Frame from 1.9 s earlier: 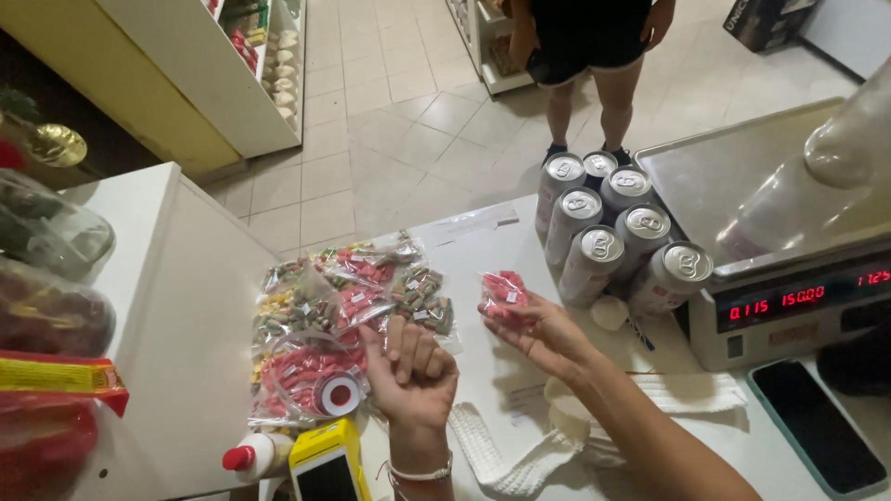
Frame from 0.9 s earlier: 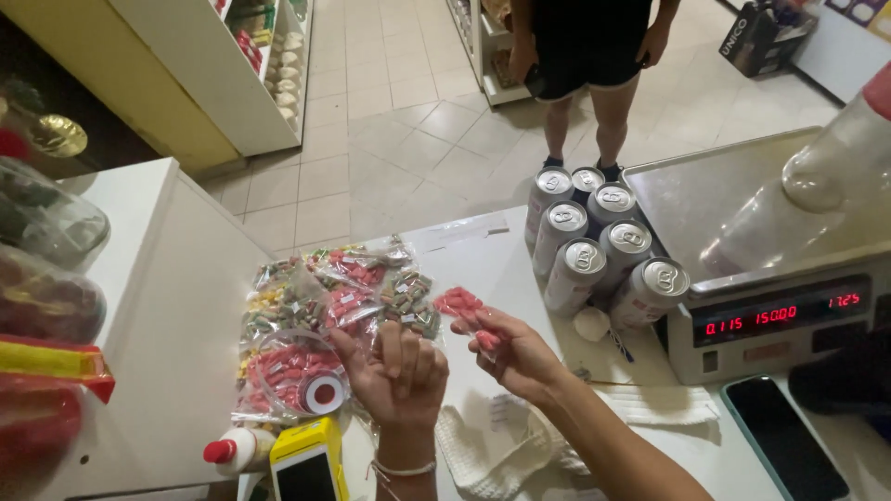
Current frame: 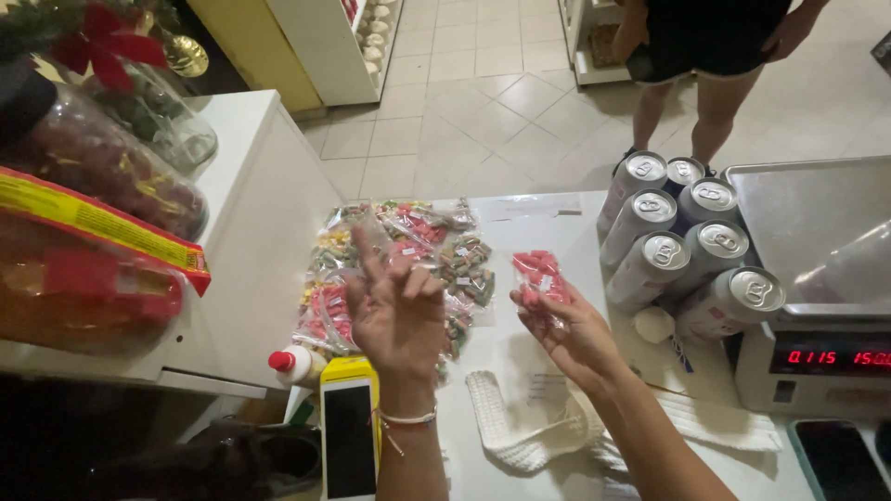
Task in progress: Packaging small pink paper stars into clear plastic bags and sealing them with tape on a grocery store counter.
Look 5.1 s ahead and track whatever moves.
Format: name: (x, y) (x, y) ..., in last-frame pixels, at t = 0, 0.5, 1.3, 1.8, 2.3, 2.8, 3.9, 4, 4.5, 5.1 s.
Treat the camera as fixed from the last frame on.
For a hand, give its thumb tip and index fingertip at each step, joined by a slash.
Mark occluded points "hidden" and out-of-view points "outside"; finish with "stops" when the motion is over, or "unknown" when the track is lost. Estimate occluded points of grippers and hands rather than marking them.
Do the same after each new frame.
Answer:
small clear bag of pink paper stars: (539, 280) (552, 279) (564, 271) (498, 275) (523, 286) (530, 289) (530, 290) (531, 290) (529, 290) (530, 299)
left hand: (348, 271)/(363, 224) (376, 278)/(402, 246) (530, 303)/(477, 231) (438, 264)/(403, 219) (322, 292)/(376, 253) (322, 294)/(376, 254) (330, 289)/(380, 254) (331, 290)/(380, 254) (339, 288)/(380, 253) outside/(729, 425)
right hand: (537, 292)/(537, 272) (546, 292)/(549, 273) (557, 304)/(568, 246) (521, 288)/(517, 279) (529, 285)/(531, 277) (527, 286)/(522, 275) (530, 287)/(530, 279) (531, 287)/(530, 279) (530, 287)/(528, 278) (531, 293)/(524, 282)

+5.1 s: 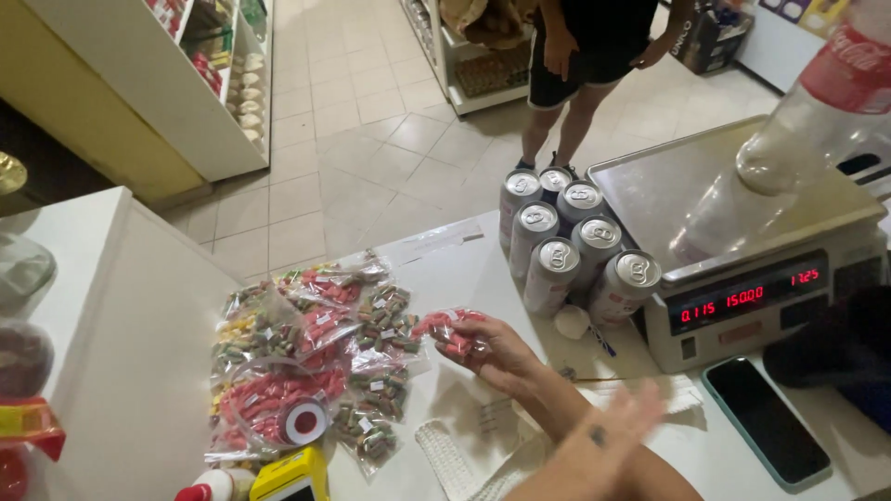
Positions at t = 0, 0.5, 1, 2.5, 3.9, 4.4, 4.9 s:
small clear bag of pink paper stars: (451, 333) (446, 329) (430, 330) (426, 341) (440, 360) stops
left hand: (637, 484)/(650, 395) (297, 342)/(227, 329) (418, 327)/(375, 301) (423, 350)/(354, 301) (423, 376)/(381, 325) (424, 375)/(386, 328) (415, 371)/(372, 331)
right hand: (450, 327)/(441, 318) (445, 327)/(436, 317) (437, 345)/(430, 316) (449, 333)/(438, 319) (454, 357)/(442, 336) (455, 348)/(444, 335) (469, 306)/(447, 324)

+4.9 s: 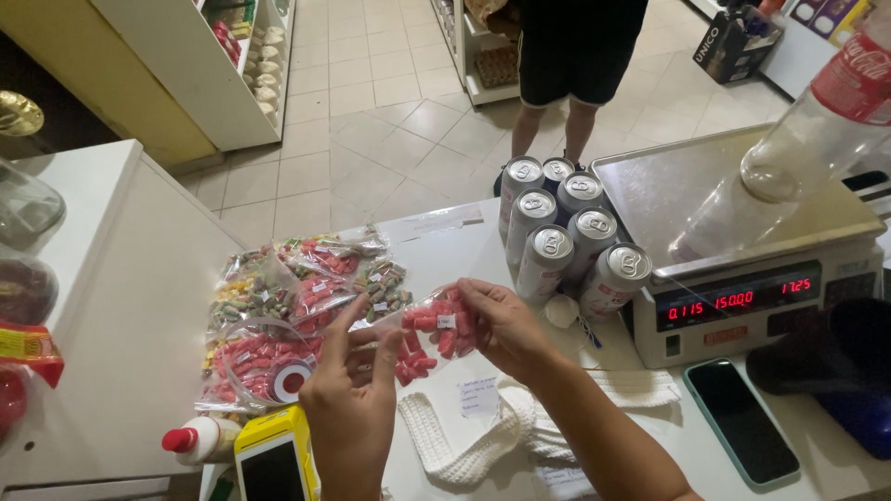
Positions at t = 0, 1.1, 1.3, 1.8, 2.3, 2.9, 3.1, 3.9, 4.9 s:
left hand: (400, 337)/(363, 296) (382, 340)/(353, 297) (384, 335)/(354, 291) (433, 356)/(364, 284) (430, 357)/(368, 280) (429, 354)/(372, 282) (428, 354)/(364, 282) (432, 356)/(376, 280) (419, 365)/(376, 284)
right hand: (461, 284)/(437, 299) (461, 283)/(433, 295) (462, 281)/(434, 293) (463, 279)/(435, 294) (466, 274)/(437, 292) (464, 277)/(437, 294) (466, 274)/(438, 291) (439, 340)/(429, 290) (438, 357)/(434, 314)

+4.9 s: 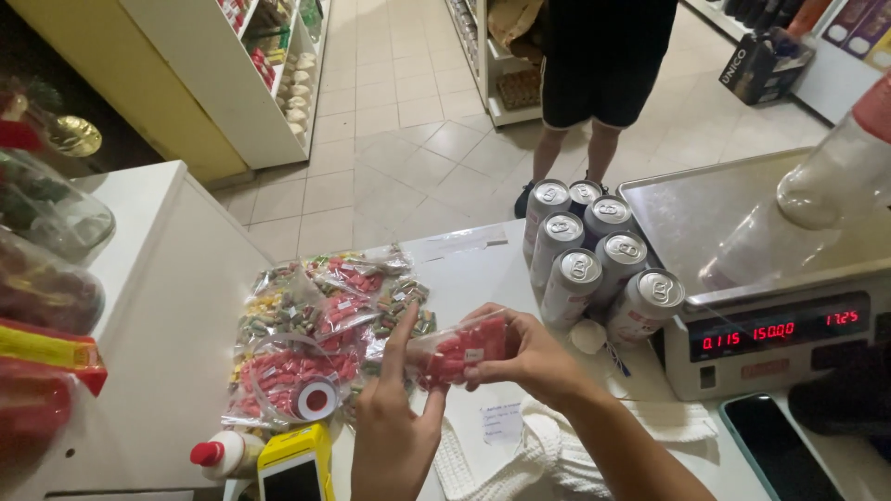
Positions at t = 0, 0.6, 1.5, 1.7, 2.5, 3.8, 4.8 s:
left hand: (447, 387)/(407, 304) (456, 391)/(398, 314) (430, 386)/(367, 324) (451, 398)/(398, 326) (443, 394)/(351, 321) (430, 431)/(473, 338) (412, 398)/(375, 314)
right hand: (467, 380)/(462, 336) (479, 342)/(482, 315) (466, 354)/(454, 341) (484, 333)/(483, 325) (449, 378)/(448, 314) (527, 311)/(534, 359) (497, 347)/(507, 265)

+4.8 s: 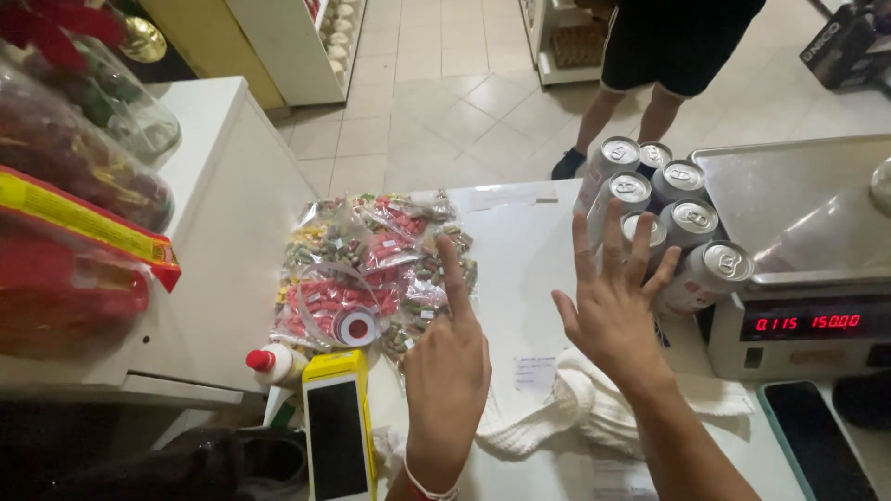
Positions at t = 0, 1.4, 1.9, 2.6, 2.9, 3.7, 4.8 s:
small clear bag of pink paper stars: hidden (496, 315) (515, 317) (506, 322) (504, 312) (497, 312) (484, 311)
left hand: (467, 334)/(442, 247) (474, 313)/(430, 242) (520, 332)/(451, 240) (522, 335)/(459, 237) (516, 321)/(432, 230) (524, 340)/(438, 238) (493, 321)/(421, 238)
right hand: (550, 299)/(578, 216) (503, 349)/(493, 317) (516, 337)/(507, 317) (518, 330)/(527, 296) (523, 332)/(514, 302) (526, 316)/(509, 297) (513, 346)/(498, 294)

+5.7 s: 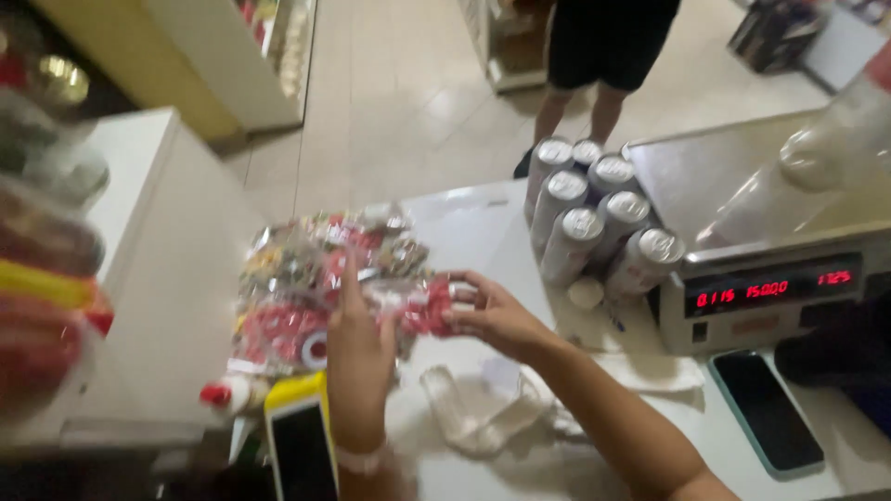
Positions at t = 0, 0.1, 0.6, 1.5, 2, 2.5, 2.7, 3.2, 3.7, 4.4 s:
small clear bag of pink paper stars: (422, 308) (410, 312) (410, 337) (406, 352) stops
small clear bag of green-brown paper stars: (400, 256) (400, 256) (400, 256) (400, 256) (363, 229) (458, 320) (454, 314) (435, 300) (382, 302) (390, 292)
small clear bag of pink paper stars: (355, 234) (355, 234) (355, 234) (355, 234) (355, 234) (355, 234) (355, 234) (346, 220) (336, 205) (403, 240)
left hand: (399, 321)/(349, 252) (398, 322)/(349, 260) (424, 354)/(387, 291) (321, 267)/(292, 251) (352, 253)/(359, 228) (406, 389)/(413, 362) (405, 376)/(409, 365) (334, 239)/(339, 235) (307, 208)/(315, 210) (378, 256)/(385, 247)
right hand: (441, 317)/(435, 281) (437, 324)/(433, 281) (445, 341)/(424, 285) (370, 236)/(357, 214) (390, 201)/(370, 226) (457, 319)/(471, 271) (457, 314)/(471, 285) (434, 317)/(436, 281) (384, 309)/(389, 278) (409, 264)/(412, 240)

